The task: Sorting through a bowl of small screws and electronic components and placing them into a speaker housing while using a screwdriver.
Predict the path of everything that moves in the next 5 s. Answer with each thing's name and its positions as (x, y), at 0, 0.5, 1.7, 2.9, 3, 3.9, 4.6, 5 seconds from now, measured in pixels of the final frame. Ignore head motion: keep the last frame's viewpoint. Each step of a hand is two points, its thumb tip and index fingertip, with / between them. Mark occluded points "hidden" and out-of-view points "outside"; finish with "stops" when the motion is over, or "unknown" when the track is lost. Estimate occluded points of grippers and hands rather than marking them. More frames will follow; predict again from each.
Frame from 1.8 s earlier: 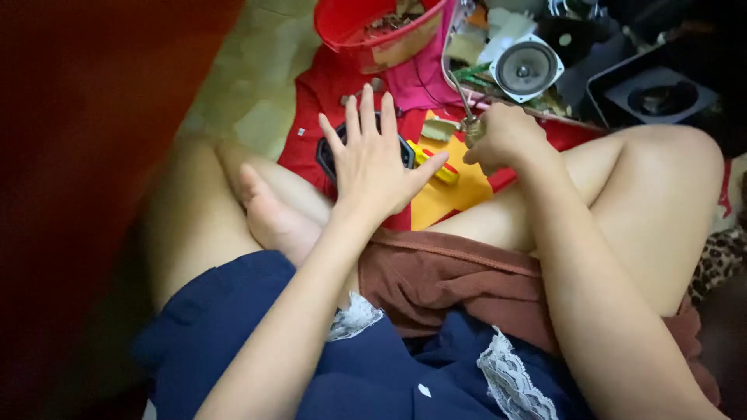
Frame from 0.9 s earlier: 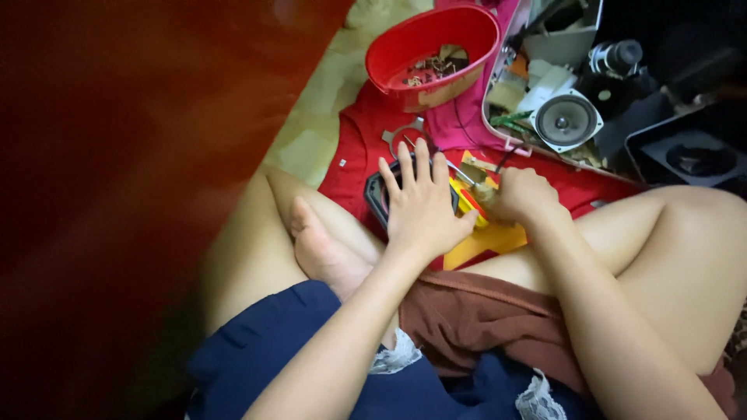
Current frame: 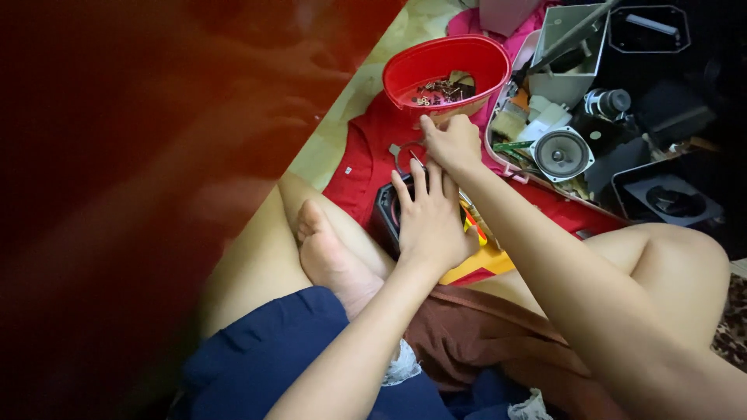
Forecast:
red oval plastic bowl of screws: (446, 77) (446, 76) (563, 203) (483, 248) (483, 248) (490, 253) (507, 235) (505, 259)
small tan scrap: (461, 79) (459, 76) (500, 160) (430, 200) (431, 199) (428, 189) (451, 219) (448, 270)
left hand: (470, 230)/(445, 170) (468, 230)/(443, 173) (444, 239)/(430, 203) (413, 247)/(399, 204) (411, 250)/(399, 207) (411, 253)/(411, 215) (406, 237)/(408, 247) (430, 240)/(421, 284)
right hand: (421, 119)/(431, 139) (441, 110)/(428, 128) (618, 213)/(617, 237) (544, 241)/(530, 242) (543, 242)/(532, 245) (531, 238)/(524, 251) (539, 234)/(538, 246) (538, 230)/(535, 232)

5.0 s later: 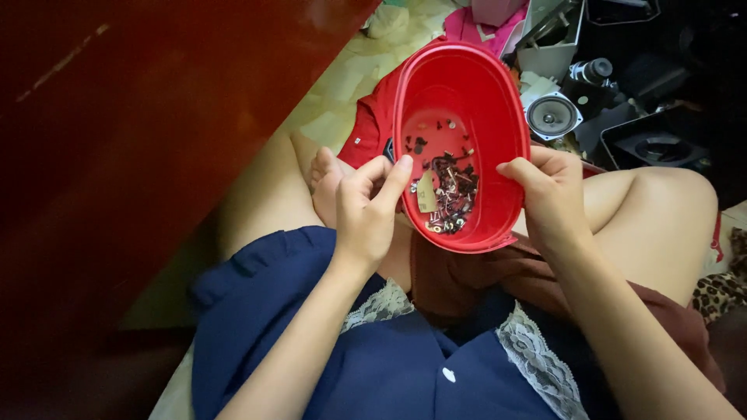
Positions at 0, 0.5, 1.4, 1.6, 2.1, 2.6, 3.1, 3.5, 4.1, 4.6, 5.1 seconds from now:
red oval plastic bowl of screws: (461, 146) (444, 170) (435, 200) (437, 201) stops
small tan scrap: (426, 192) (419, 212) hidden hidden hidden hidden hidden hidden hidden hidden hidden
left hand: (410, 160)/(403, 203) (401, 181)/(391, 217) (401, 223)/(390, 247) (403, 222)/(392, 245) (407, 224)/(397, 242) stops
right hand: (502, 166)/(500, 167) (485, 164)/(482, 178) (432, 195)/(408, 191) (457, 181)/(431, 179) (466, 176)/(437, 174) (447, 196)/(433, 194) (438, 256)/(446, 257) (430, 264)/(441, 257) (431, 257)/(427, 254) (426, 260)/(429, 253) (434, 240)/(433, 243)

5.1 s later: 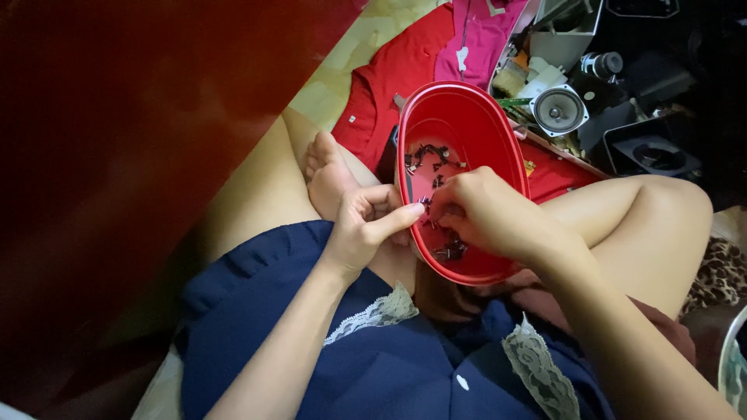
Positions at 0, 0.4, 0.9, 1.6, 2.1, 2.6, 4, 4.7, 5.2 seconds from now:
red oval plastic bowl of screws: (462, 183) (462, 182) (460, 183) (459, 186) (457, 185) (458, 183) (478, 172) (447, 11) (422, 29)
left hand: (422, 210)/(407, 227) (423, 209)/(407, 227) (422, 211)/(408, 226) (423, 212)/(409, 227) (423, 210)/(409, 226) (426, 212)/(410, 225) (410, 177)/(398, 199) (421, 33)/(422, 34) (401, 45)/(405, 52)
right hand: (444, 224)/(442, 227) (437, 236)/(437, 223) (436, 234)/(434, 222) (438, 213)/(436, 217) (449, 165)/(439, 164) (423, 216)/(423, 196) (553, 149)/(576, 173) (531, 159)/(520, 157) (535, 151)/(522, 155)

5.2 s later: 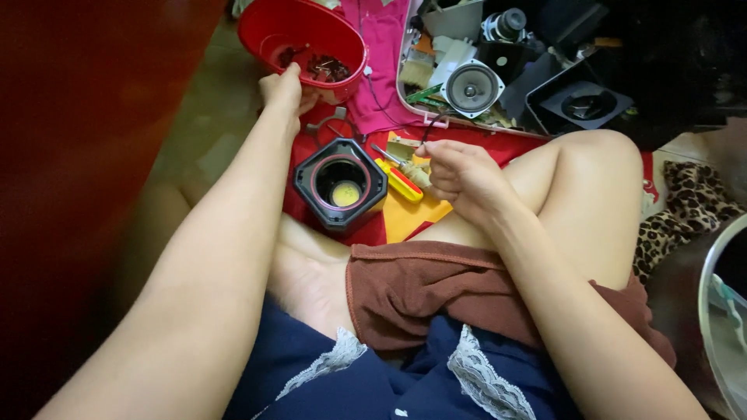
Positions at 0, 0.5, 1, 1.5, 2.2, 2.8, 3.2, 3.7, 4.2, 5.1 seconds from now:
left hand: (294, 68)/(302, 73) (382, 172)/(370, 189) (352, 195)/(370, 224) (351, 190)/(373, 224) (353, 189)/(374, 198) (364, 189)/(325, 151) stops
right hand: (432, 146)/(421, 153) (400, 173)/(396, 197) (368, 189)/(368, 208) (362, 191)/(346, 182) (377, 183)/(385, 203) (374, 180)/(389, 188) (370, 183)/(384, 186) (370, 183)/(383, 184) (397, 169)/(394, 169) (385, 140)/(391, 141)

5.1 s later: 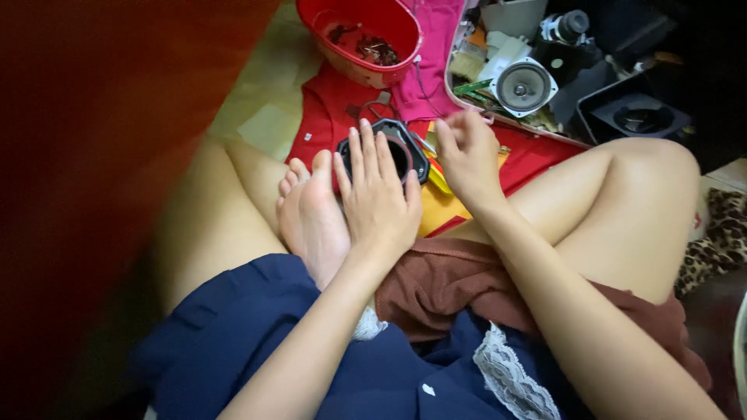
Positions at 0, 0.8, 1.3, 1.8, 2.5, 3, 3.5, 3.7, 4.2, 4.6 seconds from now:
right hand: (437, 127)/(441, 129) (376, 127)/(388, 122) (379, 126)/(391, 123) (377, 127)/(389, 120) (377, 130)/(399, 127) (393, 131)/(390, 123) (397, 123)/(402, 118) (399, 116)/(405, 113) (390, 119)/(400, 116) (393, 118)/(403, 117)

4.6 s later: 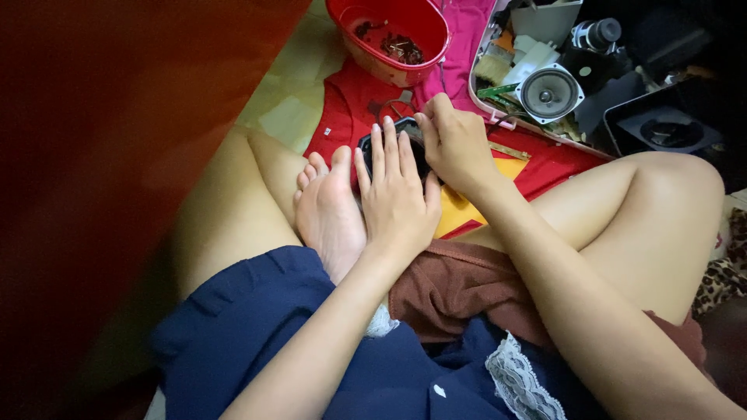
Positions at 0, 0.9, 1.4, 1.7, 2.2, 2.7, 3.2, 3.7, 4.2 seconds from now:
left hand: (434, 179)/(405, 133) (433, 179)/(406, 133) (433, 177)/(406, 133) (433, 178)/(406, 135) (423, 188)/(339, 127) (420, 179)/(346, 141) (428, 179)/(348, 137) (414, 177)/(354, 133) (403, 173)/(355, 133)
right hand: (417, 118)/(427, 117) (416, 117)/(420, 120) (413, 124)/(415, 124) (409, 130)/(416, 112) (351, 141)/(370, 142) (410, 128)/(406, 109) (385, 119)/(376, 115) (363, 132)/(362, 115) (365, 135)/(371, 124)

